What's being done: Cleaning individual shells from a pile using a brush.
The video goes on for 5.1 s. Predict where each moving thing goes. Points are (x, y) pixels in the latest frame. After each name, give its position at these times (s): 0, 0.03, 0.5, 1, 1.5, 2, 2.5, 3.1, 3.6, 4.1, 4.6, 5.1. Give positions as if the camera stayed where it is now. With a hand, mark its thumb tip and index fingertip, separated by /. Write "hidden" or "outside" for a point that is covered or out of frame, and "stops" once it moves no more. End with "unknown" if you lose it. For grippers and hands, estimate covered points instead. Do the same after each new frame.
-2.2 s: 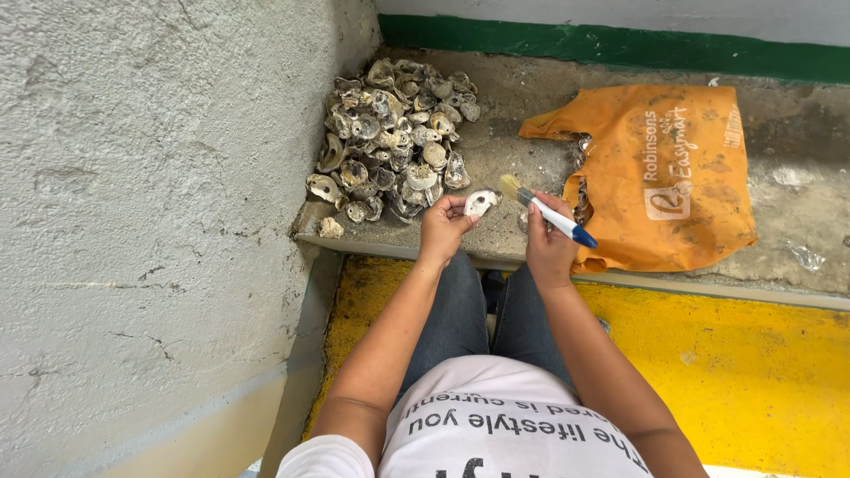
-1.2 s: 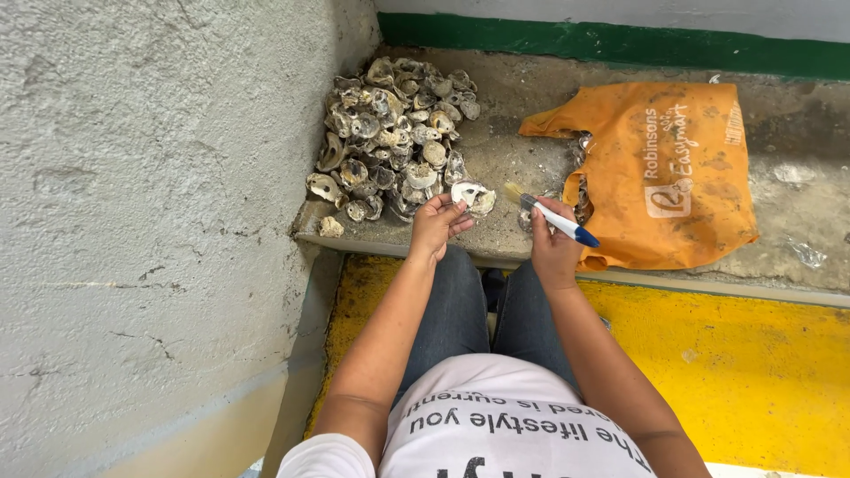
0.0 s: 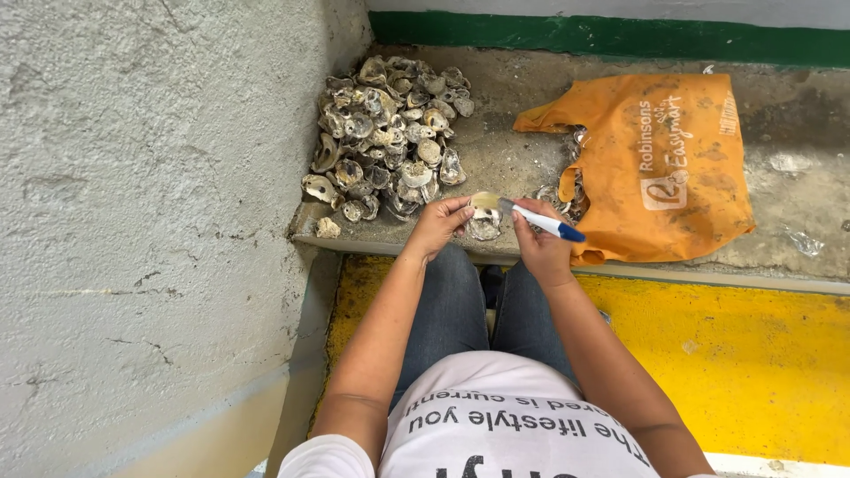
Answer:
white paintbrush with blue tip: (529, 216) (531, 217) (527, 229) (546, 210) (538, 217) (532, 215) (525, 224) (549, 210) (522, 220) (548, 212) (519, 228) (533, 225)
white oyster shell with dark spot: (483, 220) (483, 220) (479, 220) (477, 201) (477, 203) (476, 195) (478, 196) (472, 202) (476, 199) (468, 202) (465, 196) (462, 198)
left hand: (473, 209)/(480, 200) (472, 209)/(480, 200) (470, 206)/(479, 201) (478, 216)/(474, 195) (479, 216)/(474, 194) (476, 213)/(469, 188) (474, 215)/(471, 188) (470, 216)/(466, 193) (475, 216)/(472, 196) (467, 213)/(466, 198) (456, 203)/(461, 197) (449, 203)/(455, 199)
right hand: (513, 215)/(515, 204) (515, 214)/(517, 203) (509, 219)/(511, 212) (523, 208)/(525, 201) (523, 213)/(527, 203) (512, 216)/(515, 207) (505, 221)/(507, 211) (533, 204)/(537, 193) (501, 223)/(503, 211) (528, 206)/(532, 193) (500, 227)/(501, 216) (514, 219)/(516, 209)

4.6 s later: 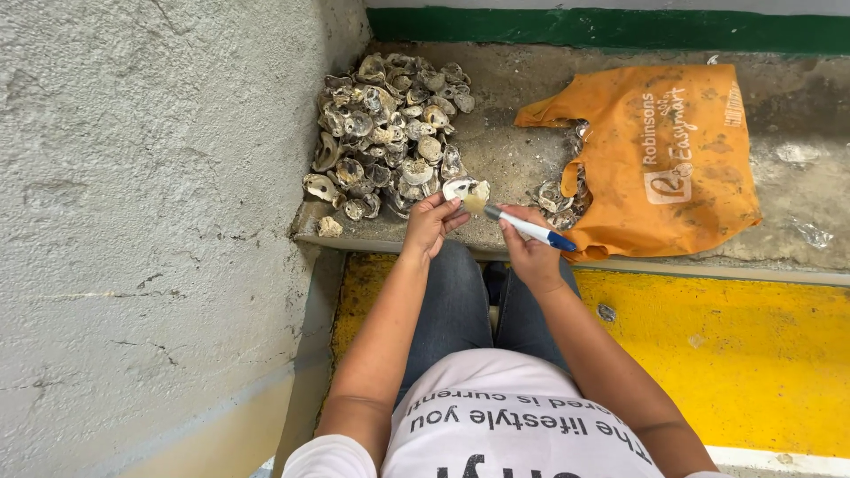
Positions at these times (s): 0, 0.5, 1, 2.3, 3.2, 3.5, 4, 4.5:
white paintbrush with blue tip: (521, 224) (534, 220) (523, 216) (551, 198) (559, 188) (557, 186) (554, 186) (541, 191)
left hand: (457, 200)/(462, 194) (450, 200)/(456, 196) (471, 209)/(471, 185) (459, 210)/(460, 175) (460, 214)/(463, 189) stops
right hand: (501, 223)/(502, 213) (515, 216)/(517, 205) (506, 212)/(507, 202) (535, 196)/(537, 189) (536, 183)/(538, 177) (534, 186)/(536, 180) (539, 183)/(541, 176) (515, 194)/(516, 183)

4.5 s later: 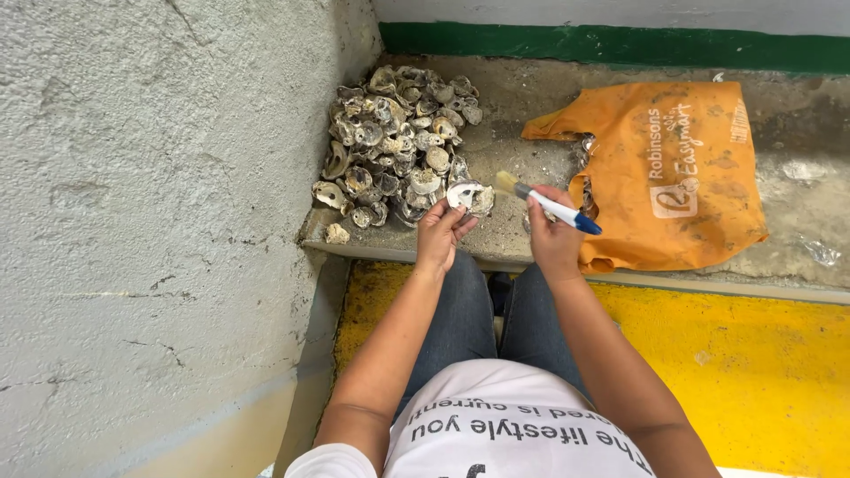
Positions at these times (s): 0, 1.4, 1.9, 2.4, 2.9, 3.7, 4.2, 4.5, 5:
white paintbrush with blue tip: (549, 204) (550, 204) (522, 217) (561, 206) (524, 219) (524, 217) (541, 215) stops
right hand: (522, 207)/(524, 196) (531, 199)/(534, 191) (502, 218)/(503, 206) (537, 200)/(541, 192) (510, 219)/(513, 210) (503, 219)/(504, 212) (520, 211)/(524, 203) stops

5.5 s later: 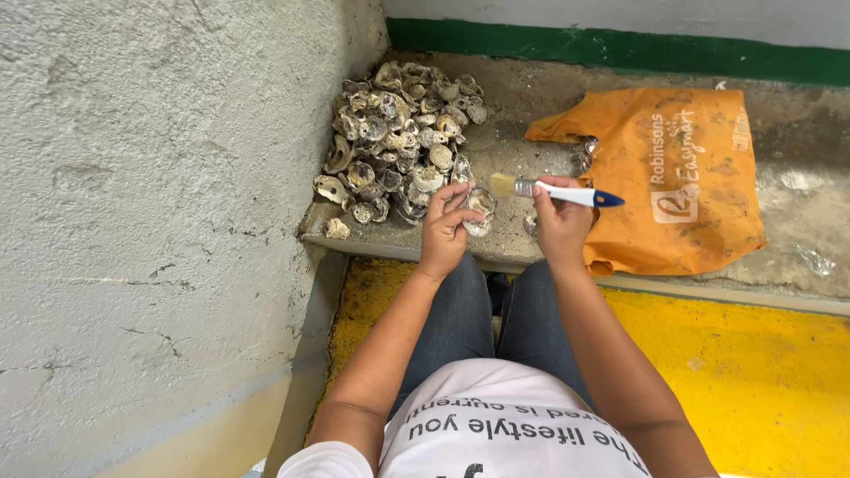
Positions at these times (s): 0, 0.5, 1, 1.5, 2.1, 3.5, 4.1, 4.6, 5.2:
white paintbrush with blue tip: (556, 191) (561, 211) (575, 255) (548, 262) (555, 254) (508, 233) (517, 229) (515, 230) (505, 234)
white oyster shell with dark spot: (477, 212) (469, 205) (376, 94) stops
small grey-white oyster shell: hidden hidden hidden hidden (506, 197) (462, 213) stops
left hand: (467, 222)/(484, 221) (460, 218)/(477, 210) (395, 125)/(380, 97) (538, 216)/(554, 218) (501, 184)/(507, 183) (435, 195)/(472, 209) (441, 199)/(467, 202) (443, 199)/(466, 205) (444, 198)/(470, 210)
right hand: (535, 187)/(537, 182) (541, 203)/(548, 196) (557, 245)/(561, 241) (534, 252)/(538, 249) (541, 248)/(545, 246) (489, 233)/(493, 223) (500, 230)/(501, 217) (500, 230)/(503, 220) (491, 233)/(492, 226)

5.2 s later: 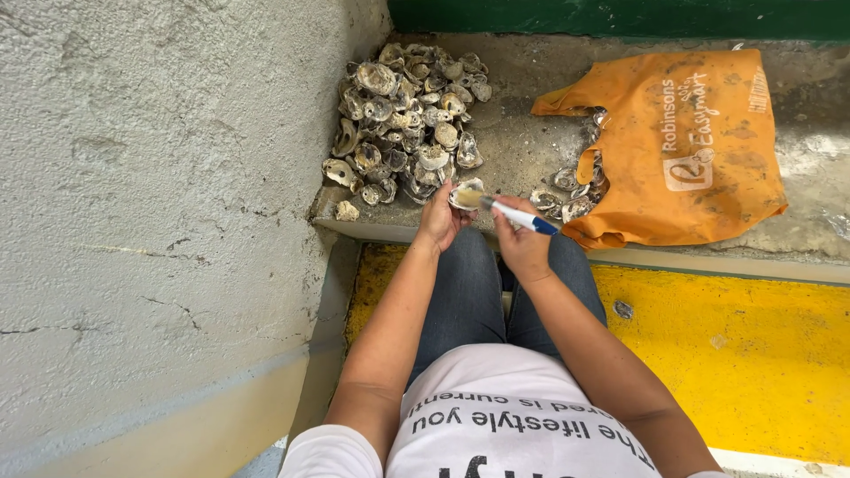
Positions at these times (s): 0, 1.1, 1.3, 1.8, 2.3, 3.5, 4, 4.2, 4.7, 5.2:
white paintbrush with blue tip: (507, 211) (525, 204) (514, 212) (525, 203) (513, 209) (546, 193) (527, 196) (556, 189) (553, 183) (529, 189)
small grey-white oyster shell: (466, 194) (467, 193) (465, 190) (466, 188) (467, 189) (466, 186) (466, 189) (473, 182) (472, 178) (459, 179)
left hand: (446, 180)/(472, 191) (448, 178)/(470, 187) (446, 178)/(468, 184) (449, 178)/(474, 183) (450, 178)/(474, 184) (467, 195)/(466, 185) (473, 194)/(473, 184) (478, 195)/(478, 182) (471, 188)/(468, 175) (453, 178)/(455, 180)
right hand: (492, 211)/(494, 203) (511, 199)/(515, 187) (498, 210)/(499, 202) (508, 201)/(512, 191) (499, 207)/(500, 199) (525, 191)/(528, 185) (508, 196)/(511, 188) (538, 184)/(542, 177) (533, 179)/(536, 175) (507, 188)/(509, 180)

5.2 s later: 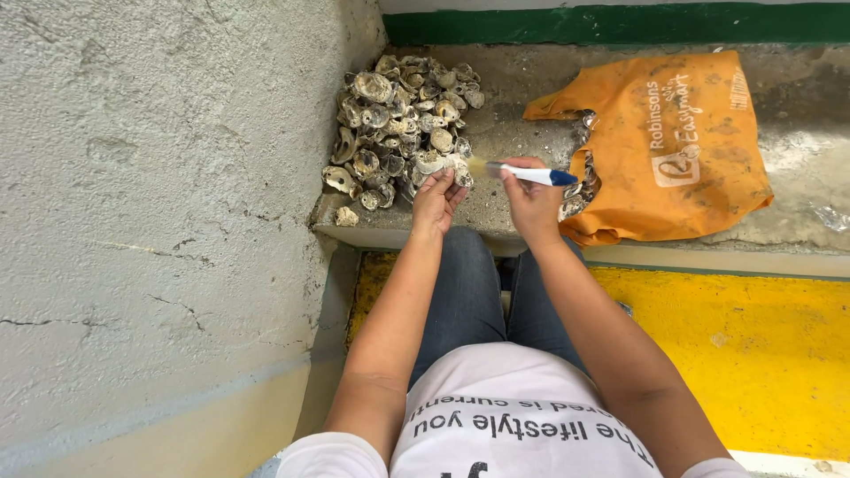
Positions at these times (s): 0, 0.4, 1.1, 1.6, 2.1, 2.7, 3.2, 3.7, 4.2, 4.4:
white paintbrush with blue tip: (523, 173) (509, 196) (510, 210) (538, 195) (534, 192) (511, 207) (518, 206) (507, 206) (511, 210) (536, 203)
small grey-white oyster shell: (456, 171) (462, 170) (459, 180) (468, 185) (468, 186) (462, 175) (459, 174) (457, 176) (457, 181) (459, 186)
left hand: (450, 170)/(452, 172) (453, 177)/(452, 176) (453, 190)/(451, 185) (462, 196)/(460, 184) (464, 199)/(461, 188) (456, 187)/(450, 179) (455, 185)/(448, 175) (454, 189)/(448, 179) (461, 185)/(460, 175) (466, 192)/(462, 182)
right hand: (501, 172)/(504, 164) (491, 198)/(494, 188) (497, 211)/(499, 199) (519, 191)/(522, 182) (517, 189)/(521, 182) (500, 206)/(502, 196) (503, 201)/(508, 192) (497, 207)/(498, 199) (499, 210)/(499, 201) (517, 199)/(519, 188)

